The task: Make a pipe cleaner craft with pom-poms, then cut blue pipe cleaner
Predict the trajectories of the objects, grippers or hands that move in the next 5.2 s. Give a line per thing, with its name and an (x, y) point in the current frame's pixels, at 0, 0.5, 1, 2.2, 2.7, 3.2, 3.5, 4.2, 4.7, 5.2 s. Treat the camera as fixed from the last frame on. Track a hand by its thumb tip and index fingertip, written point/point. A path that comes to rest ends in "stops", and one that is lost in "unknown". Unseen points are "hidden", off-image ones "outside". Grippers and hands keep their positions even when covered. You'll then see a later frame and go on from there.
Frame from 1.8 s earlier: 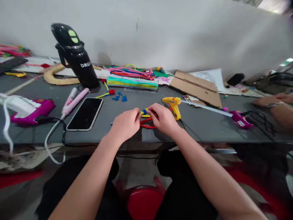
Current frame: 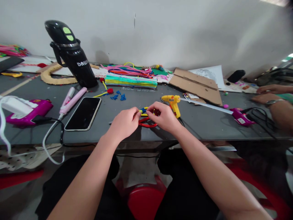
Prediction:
left hand: (142, 113)/(140, 118) (142, 114)/(140, 120) (142, 114)/(139, 120) (143, 115)/(141, 120) (144, 114)/(141, 120) (145, 113)/(142, 120) (146, 115)/(142, 122) stops
right hand: (148, 112)/(148, 114) (148, 112)/(148, 114) (148, 112)/(149, 112) (148, 112)/(149, 115) (148, 113)/(150, 114) (151, 111)/(149, 108) (150, 116)/(146, 108) (149, 114)/(147, 112) (151, 119)/(147, 112) (150, 121)/(148, 113)

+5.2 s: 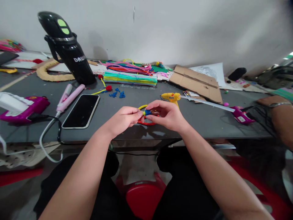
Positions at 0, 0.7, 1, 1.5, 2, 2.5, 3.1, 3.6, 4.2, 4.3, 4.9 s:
yellow pipe cleaner stem with blue flower head: (145, 113) (143, 114) (143, 115) (143, 114) (143, 113) (143, 115) (143, 115) (143, 114) (139, 118) (139, 119) (140, 115)
left hand: (145, 113)/(142, 121) (144, 114)/(139, 122) (144, 115)/(139, 123) (144, 114)/(142, 121) (143, 114)/(139, 121) (143, 115)/(138, 123) (143, 115)/(141, 122) (143, 117)/(141, 121) (145, 121)/(143, 123) (145, 122)/(143, 124) (141, 119)/(139, 121)
right hand: (150, 119)/(147, 110) (148, 119)/(147, 114) (147, 118)/(147, 114) (148, 118)/(147, 114) (150, 121)/(145, 106) (148, 120)/(144, 113) (148, 118)/(146, 115) (151, 122)/(144, 106) (143, 117)/(142, 117) (142, 116)/(142, 118) (156, 96)/(162, 108)

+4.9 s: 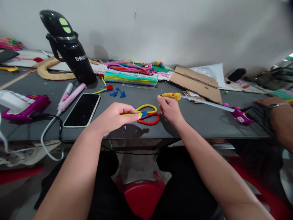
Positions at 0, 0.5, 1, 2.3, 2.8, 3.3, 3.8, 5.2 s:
yellow pipe cleaner stem with blue flower head: (141, 114) (127, 97) (139, 107) (144, 116) stops
left hand: (142, 118)/(140, 120) (126, 104)/(126, 102) (137, 110)/(138, 113) (144, 118)/(143, 120) (143, 118)/(142, 120) (144, 119)/(142, 122) (145, 119)/(142, 123) (144, 117)/(141, 123)
right hand: (157, 95)/(163, 108) (153, 103)/(154, 108) (147, 113)/(146, 95) (152, 117)/(150, 118) (151, 123)/(147, 108) (149, 122)/(146, 120) stops

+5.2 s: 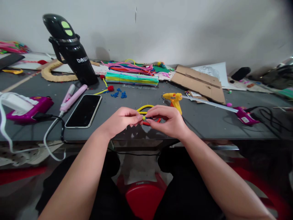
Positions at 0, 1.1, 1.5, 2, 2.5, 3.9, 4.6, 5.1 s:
yellow pipe cleaner stem with blue flower head: (144, 118) (143, 114) stops
left hand: (145, 118)/(141, 124) (146, 113)/(144, 117) (142, 113)/(140, 115) (142, 114)/(140, 118) (142, 113)/(140, 116) (142, 115)/(140, 118) (142, 114)/(140, 120) (142, 114)/(138, 121)
right hand: (148, 122)/(146, 119) (147, 118)/(145, 114) (146, 116)/(145, 110) (145, 117)/(143, 113) (146, 121)/(143, 107) (145, 120)/(143, 116) (145, 121)/(142, 115) (144, 124)/(141, 111)

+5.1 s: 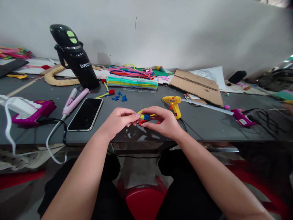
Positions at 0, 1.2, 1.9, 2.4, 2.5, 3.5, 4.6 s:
yellow pipe cleaner stem with blue flower head: (143, 117) (143, 116) (141, 108) (143, 110) (143, 110) (142, 111) (141, 113)
left hand: (142, 116)/(138, 123) (142, 114)/(140, 118) (129, 105)/(131, 102) (134, 108)/(133, 107) (135, 108)/(134, 107) (140, 110)/(138, 109) (141, 112)/(138, 110)
right hand: (144, 126)/(142, 114) (144, 123)/(142, 115) (149, 111)/(149, 108) (146, 118)/(146, 108) (147, 116)/(146, 109) (148, 115)/(147, 111) (145, 117)/(144, 113)

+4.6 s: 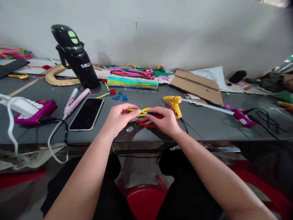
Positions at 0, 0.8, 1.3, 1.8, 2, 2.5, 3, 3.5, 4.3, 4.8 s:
yellow pipe cleaner stem with blue flower head: (142, 112) (142, 113) (142, 113) (142, 114) (141, 114) (141, 113) (116, 102) (113, 100) (133, 104) (137, 104)
left hand: (142, 112)/(139, 110) (143, 113)/(141, 113) (142, 112)/(140, 114) (141, 111)/(140, 114) (141, 112)/(140, 115) (140, 116)/(140, 120) (117, 104)/(117, 110) (116, 102)/(116, 107) (142, 108)/(138, 113) (143, 107)/(139, 114)
right hand: (146, 117)/(145, 113) (146, 117)/(145, 115) (145, 119)/(145, 111) (145, 118)/(144, 113) (145, 117)/(143, 114) (142, 118)/(141, 109) (128, 98)/(129, 99) (130, 98)/(130, 100) (139, 111)/(143, 108) (142, 114)/(142, 111)

